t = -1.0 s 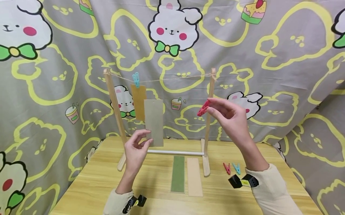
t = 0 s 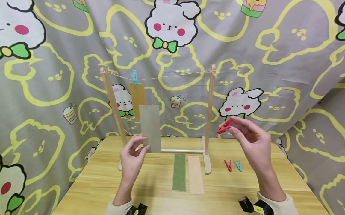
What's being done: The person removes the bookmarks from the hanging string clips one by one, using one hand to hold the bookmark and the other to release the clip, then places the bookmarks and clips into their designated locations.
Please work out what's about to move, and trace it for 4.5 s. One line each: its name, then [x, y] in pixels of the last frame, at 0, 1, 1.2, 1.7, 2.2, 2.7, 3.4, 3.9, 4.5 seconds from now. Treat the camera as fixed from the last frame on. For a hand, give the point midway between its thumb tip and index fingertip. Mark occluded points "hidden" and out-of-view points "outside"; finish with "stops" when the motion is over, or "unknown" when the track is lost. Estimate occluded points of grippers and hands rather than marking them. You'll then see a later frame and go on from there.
gray bookmark: [150, 128] [152, 132] [150, 132] [153, 133] [156, 136] [159, 140] [157, 147] [157, 154] [158, 159]
red clothespin: [225, 126] [244, 134] [249, 134] [257, 134] [262, 135] [261, 140] [257, 147] [256, 151] [254, 156]
left hand: [148, 144] [148, 146] [147, 147] [150, 147] [152, 149] [155, 152] [153, 159] [153, 165] [153, 169]
right hand: [234, 126] [255, 133] [259, 133] [266, 133] [270, 134] [268, 136] [262, 143] [260, 147] [257, 151]

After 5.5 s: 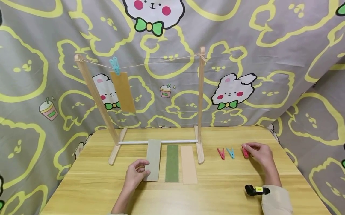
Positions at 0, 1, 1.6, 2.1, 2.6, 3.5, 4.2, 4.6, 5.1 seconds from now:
gray bookmark: [153, 160] [154, 164] [154, 164] [153, 164] [153, 165] [150, 166] stops
left hand: [149, 170] [150, 172] [151, 170] [151, 171] [150, 171] [146, 162] [134, 147] [125, 140] [119, 134]
right hand: [246, 147] [244, 149] [243, 150] [243, 151] [243, 150] [249, 142] [243, 136] [236, 132] [225, 130]

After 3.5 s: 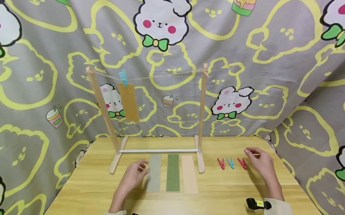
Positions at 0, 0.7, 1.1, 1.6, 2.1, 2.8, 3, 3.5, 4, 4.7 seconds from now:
left hand: [148, 169] [137, 154] [129, 147] [124, 141] [120, 134] [117, 125] [117, 123] [118, 120] [122, 118] [126, 116]
right hand: [248, 151] [243, 144] [236, 140] [225, 138] [213, 131] [196, 118] [191, 116] [178, 111] [168, 103] [155, 95]

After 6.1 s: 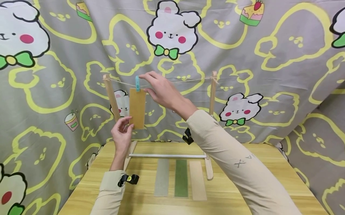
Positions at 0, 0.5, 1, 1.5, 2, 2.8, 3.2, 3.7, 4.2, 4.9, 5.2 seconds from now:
mustard-yellow bookmark: [137, 109] [137, 109] [137, 109] [137, 109] [135, 109] [133, 112] [133, 111] [135, 113] [140, 117] [147, 125] [153, 127]
light blue clothespin: [137, 84] [138, 85] [137, 84] [138, 86] [142, 82] [145, 76] [153, 77] [162, 90] [174, 98] [191, 106] [197, 109]
left hand: [131, 121] [131, 121] [130, 121] [130, 121] [128, 122] [127, 124] [128, 124] [130, 126] [134, 132] [143, 141] [148, 144]
right hand: [140, 83] [137, 79] [135, 77] [136, 78] [139, 74] [145, 68] [154, 72] [164, 84] [176, 92] [195, 101] [201, 105]

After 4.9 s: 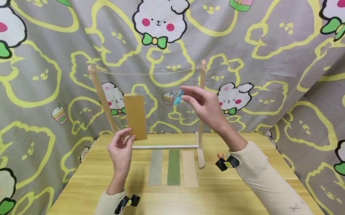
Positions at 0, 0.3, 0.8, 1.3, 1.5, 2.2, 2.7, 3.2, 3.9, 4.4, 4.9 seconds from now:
mustard-yellow bookmark: [136, 118] [142, 120] [143, 120] [140, 125] [139, 126] [132, 131] [131, 136] [128, 140] [130, 144] [130, 148] [132, 150]
light blue clothespin: [178, 98] [184, 101] [198, 105] [217, 112] [226, 116] [247, 125] [253, 127] [258, 130] [257, 135] [257, 141] [256, 146]
left hand: [132, 134] [138, 136] [139, 138] [136, 142] [135, 143] [128, 149] [126, 153] [123, 157] [123, 160] [124, 163] [126, 164]
right hand: [182, 93] [188, 96] [203, 102] [226, 111] [235, 114] [259, 124] [264, 126] [267, 129] [265, 133] [264, 138] [263, 141]

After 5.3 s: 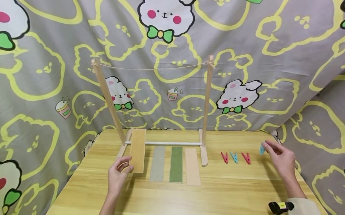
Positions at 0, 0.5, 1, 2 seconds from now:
mustard-yellow bookmark: [138, 151] [138, 155] [138, 160] [139, 165]
light blue clothespin: [262, 149] [262, 152] [263, 156] [257, 159]
left hand: [131, 164] [131, 167] [131, 173] [134, 174]
right hand: [268, 144] [267, 148] [267, 152] [258, 153]

